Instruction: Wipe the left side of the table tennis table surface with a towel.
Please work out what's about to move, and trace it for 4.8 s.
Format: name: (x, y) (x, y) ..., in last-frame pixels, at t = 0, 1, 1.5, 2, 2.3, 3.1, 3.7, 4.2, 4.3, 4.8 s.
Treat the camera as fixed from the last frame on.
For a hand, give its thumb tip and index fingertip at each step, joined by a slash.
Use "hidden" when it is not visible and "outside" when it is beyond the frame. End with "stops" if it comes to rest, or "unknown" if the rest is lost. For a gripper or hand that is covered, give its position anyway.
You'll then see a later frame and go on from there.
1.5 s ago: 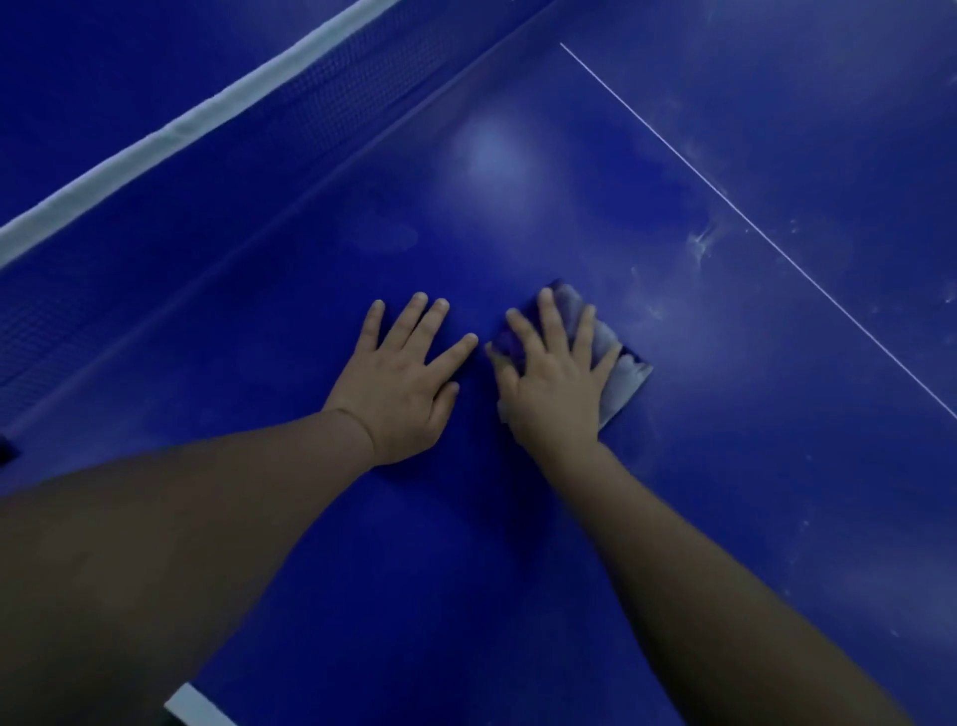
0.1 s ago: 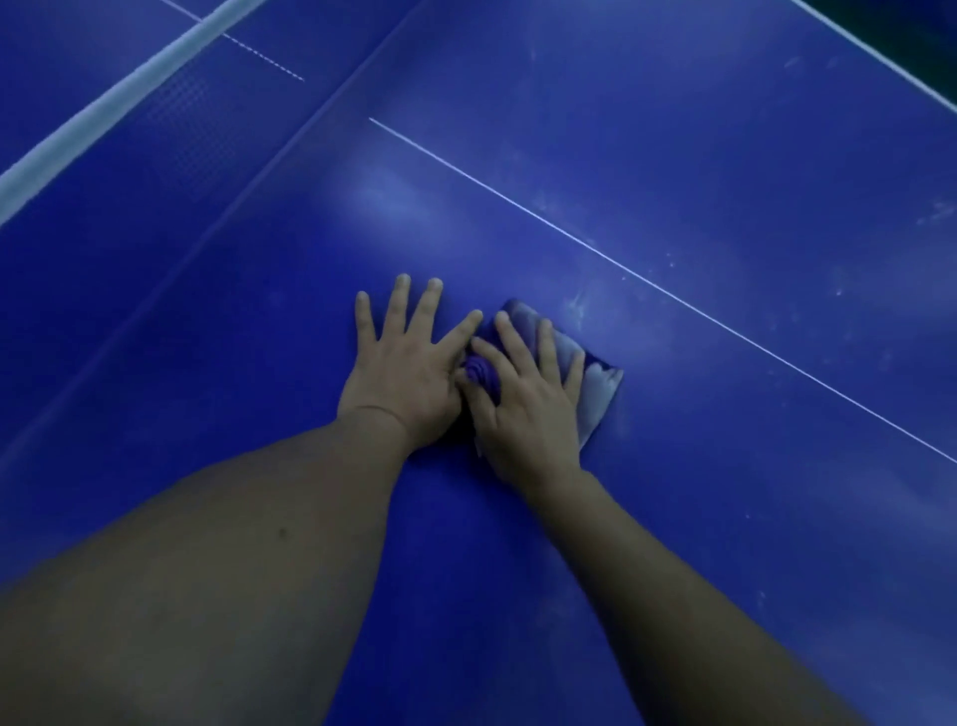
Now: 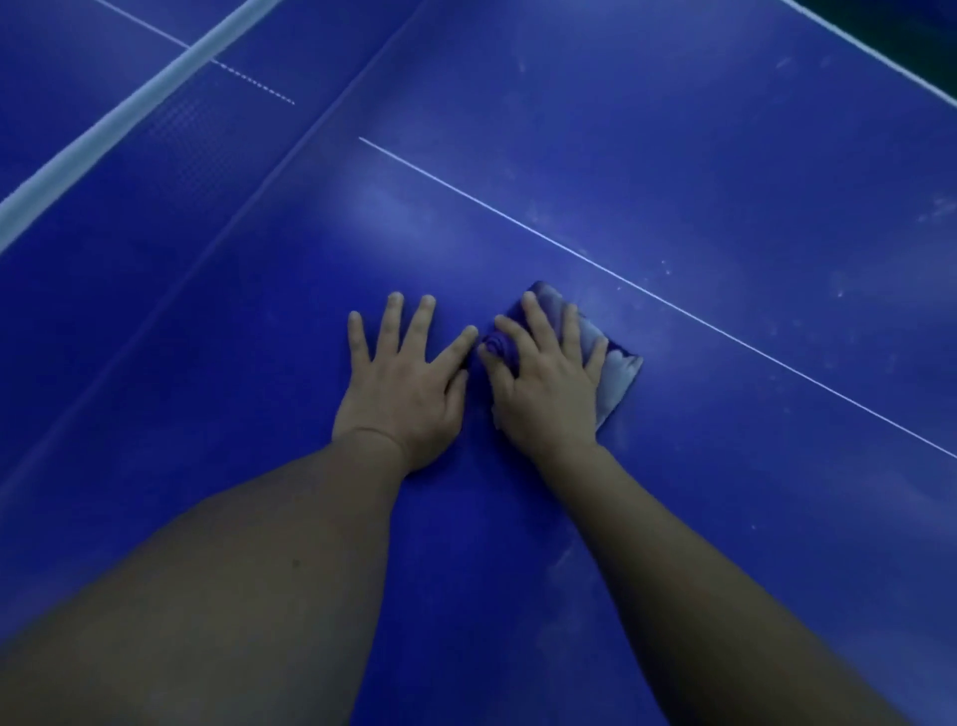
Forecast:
folded purple and grey towel: (559, 362) (598, 341) (631, 384) (655, 400) (632, 339) (675, 487) (626, 531) (621, 626) (582, 632) outside
left hand: (462, 367)/(467, 317) (469, 372)/(466, 328) (469, 374)/(465, 328) (474, 384)/(472, 339) (474, 384)/(473, 338) (486, 411)/(484, 354) (471, 531)/(464, 452) outside/(397, 674) outside/(399, 679) outside
right hand: (488, 350)/(500, 317) (538, 301)/(558, 283) (563, 369)/(573, 342) (590, 399)/(591, 361) (567, 313)/(585, 280) (612, 473)/(611, 417) (559, 508)/(570, 451) (546, 620)/(548, 539) (498, 642)/(506, 553) outside/(471, 660)

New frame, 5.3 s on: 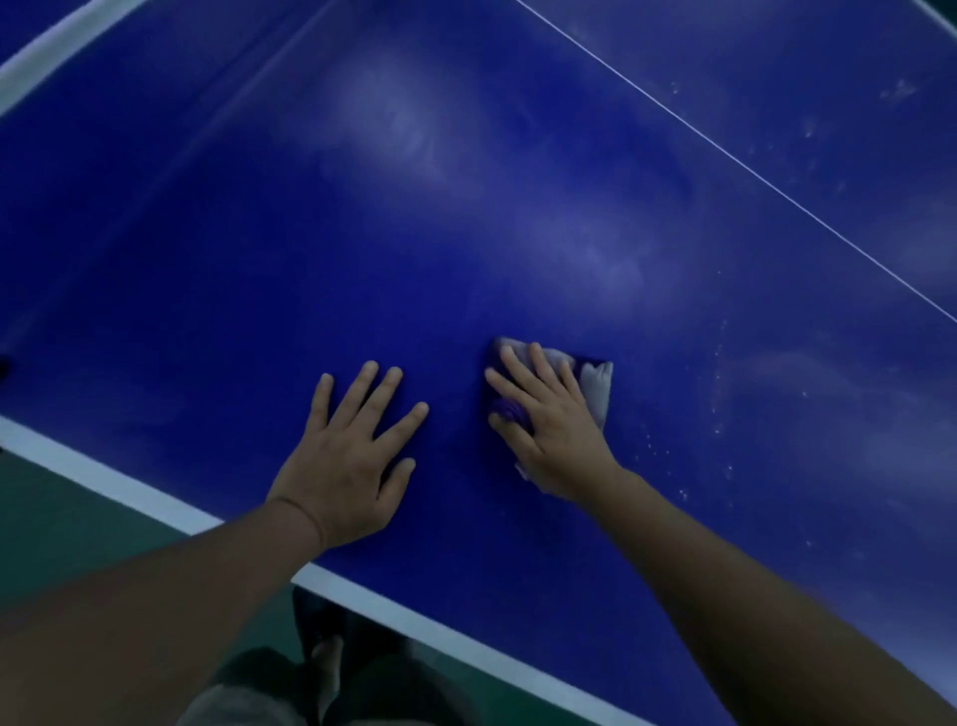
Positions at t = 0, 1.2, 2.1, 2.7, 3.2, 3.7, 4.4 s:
folded purple and grey towel: (550, 407) (519, 582) (627, 554) (642, 469) (673, 420) (685, 374) (711, 289)
left hand: (408, 460)/(415, 406) (413, 537)/(405, 459) (527, 520)/(507, 472) (549, 480)/(531, 432) (567, 399)/(561, 352) (597, 325)/(593, 287) (653, 226)/(645, 197)
right hand: (492, 411)/(488, 366) (439, 614)/(447, 541) (560, 590)/(555, 523) (579, 497)/(573, 444) (607, 420)/(608, 379) (629, 352)/(636, 323) (661, 271)/(663, 247)

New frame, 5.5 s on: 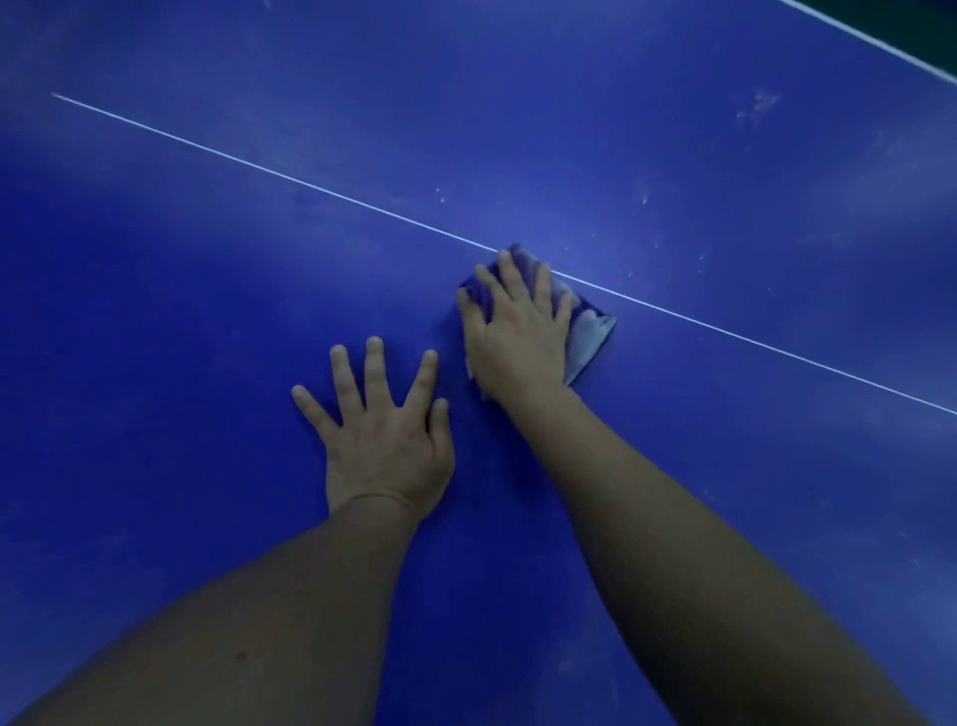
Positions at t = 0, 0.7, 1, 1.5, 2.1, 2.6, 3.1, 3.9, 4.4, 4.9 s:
folded purple and grey towel: (534, 322) (633, 385) (601, 384) (576, 405) (599, 555) (601, 641) outside outside outside outside
left hand: (438, 397)/(423, 346) (459, 409)/(445, 354) (463, 412)/(446, 358) (467, 415)/(448, 359) (453, 447)/(454, 395) outside/(417, 678) outside/(423, 684) outside outside outside
right hand: (464, 293)/(481, 266) (594, 325)/(626, 319) (535, 356)/(554, 324) (499, 411)/(501, 369) (531, 604)/(507, 540) (536, 708)/(501, 627) outside outside outside outside

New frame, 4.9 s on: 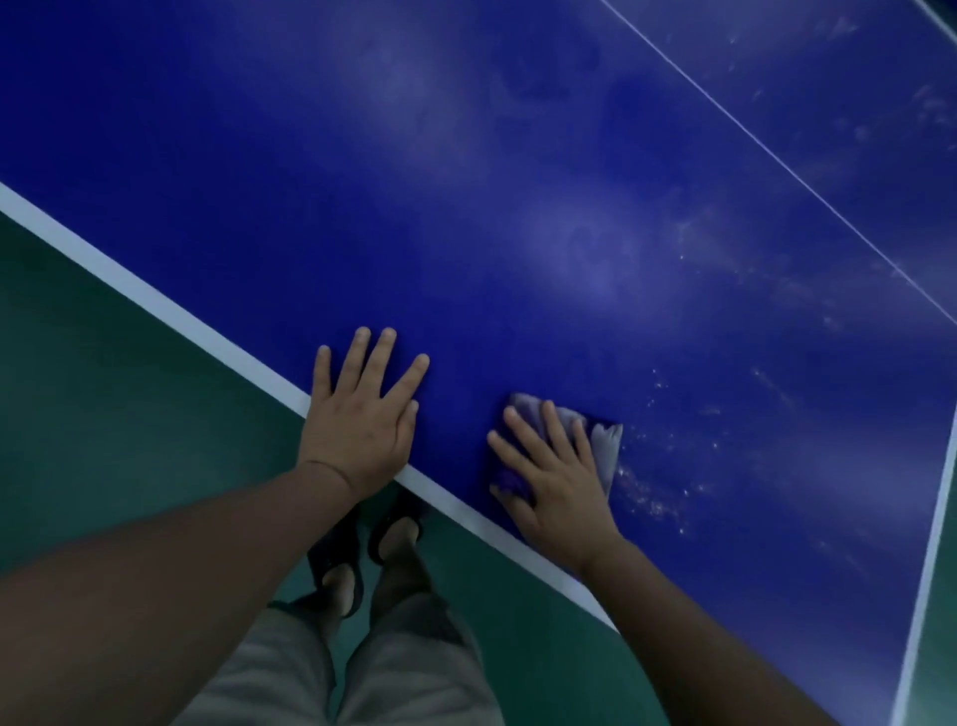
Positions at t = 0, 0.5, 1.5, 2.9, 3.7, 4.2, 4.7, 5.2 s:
folded purple and grey towel: (558, 463) (602, 518) (646, 335) (649, 301) (714, 231) (719, 187) (726, 155) (763, 185)
left hand: (410, 400)/(415, 353) (490, 426)/(492, 381) (500, 411)/(490, 373) (566, 310)/(566, 271) (627, 215)/(628, 184) (650, 183)/(645, 158) (645, 202)/(639, 176) (643, 203)/(637, 179)
right hand: (497, 483)/(494, 430) (534, 535)/(544, 469) (589, 342)/(589, 305) (594, 303)/(598, 269) (674, 197)/(687, 190) (675, 163)/(685, 149) (687, 124)/(700, 114) (741, 137)/(754, 142)

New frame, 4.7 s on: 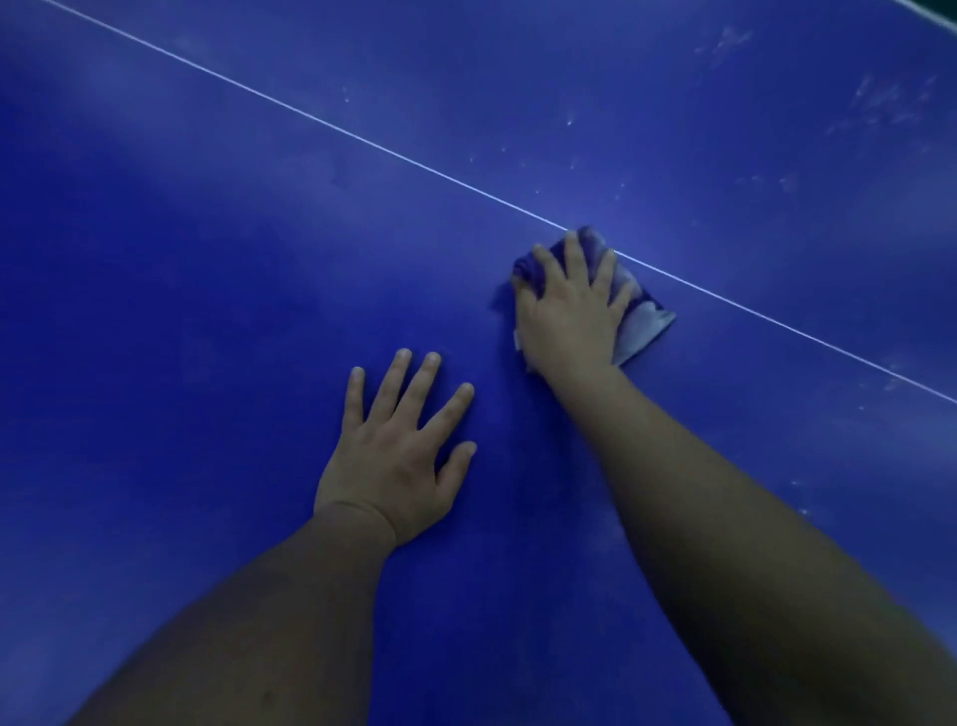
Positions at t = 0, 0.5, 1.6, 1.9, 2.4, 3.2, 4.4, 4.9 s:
folded purple and grey towel: (589, 302) (657, 326) (632, 412) (651, 543) (561, 712) (572, 696) outside outside
left hand: (464, 444)/(459, 387) (463, 445)/(459, 390) (464, 467)/(467, 413) (459, 455)/(468, 404) outside/(425, 626) outside outside outside
right hand: (518, 280)/(541, 250) (603, 273)/(631, 261) (557, 393)/(568, 354) (590, 534)/(567, 487) outside/(456, 696) outside/(458, 646) outside outside

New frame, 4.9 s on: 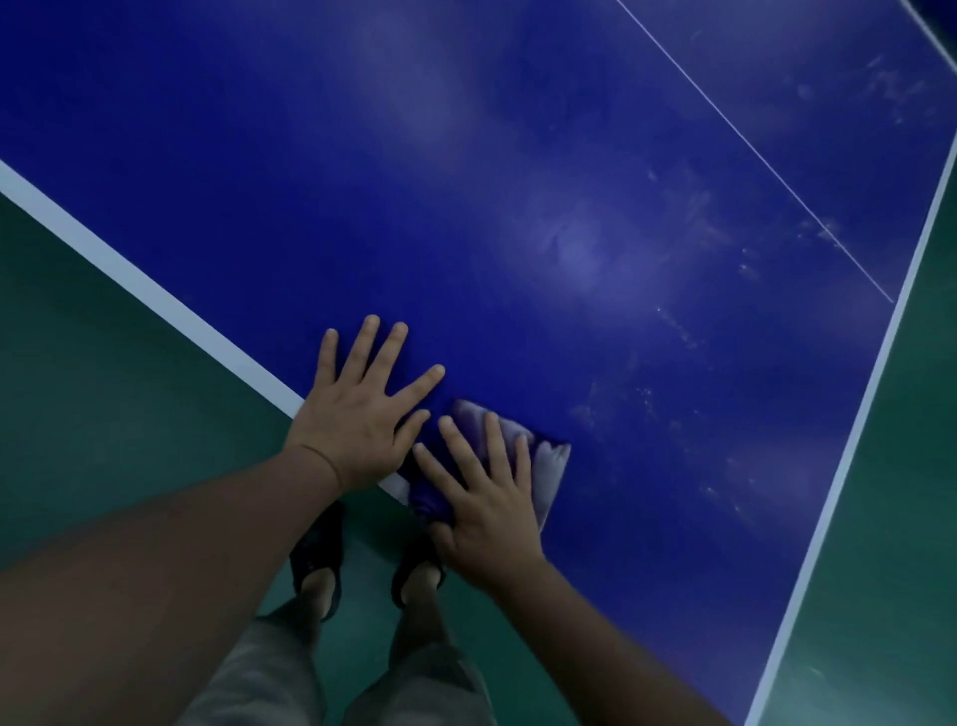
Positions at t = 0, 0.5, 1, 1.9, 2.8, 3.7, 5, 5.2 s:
folded purple and grey towel: (492, 473) (542, 500) (597, 486) (695, 314) (663, 206) (687, 262) (784, 230) (802, 282)
left hand: (423, 409)/(433, 358) (438, 404)/(436, 358) (503, 388)/(489, 347) (533, 400)/(518, 359) (607, 229)/(588, 195) (619, 254)/(611, 228) (700, 222)/(686, 189) (704, 222)/(684, 190)
right hand: (426, 511)/(422, 439) (469, 537)/(475, 464) (538, 525)/(534, 453) (646, 299)/(654, 270) (617, 202)/(608, 178) (636, 246)/(639, 224) (755, 190)/(767, 183) (771, 243)/(784, 237)

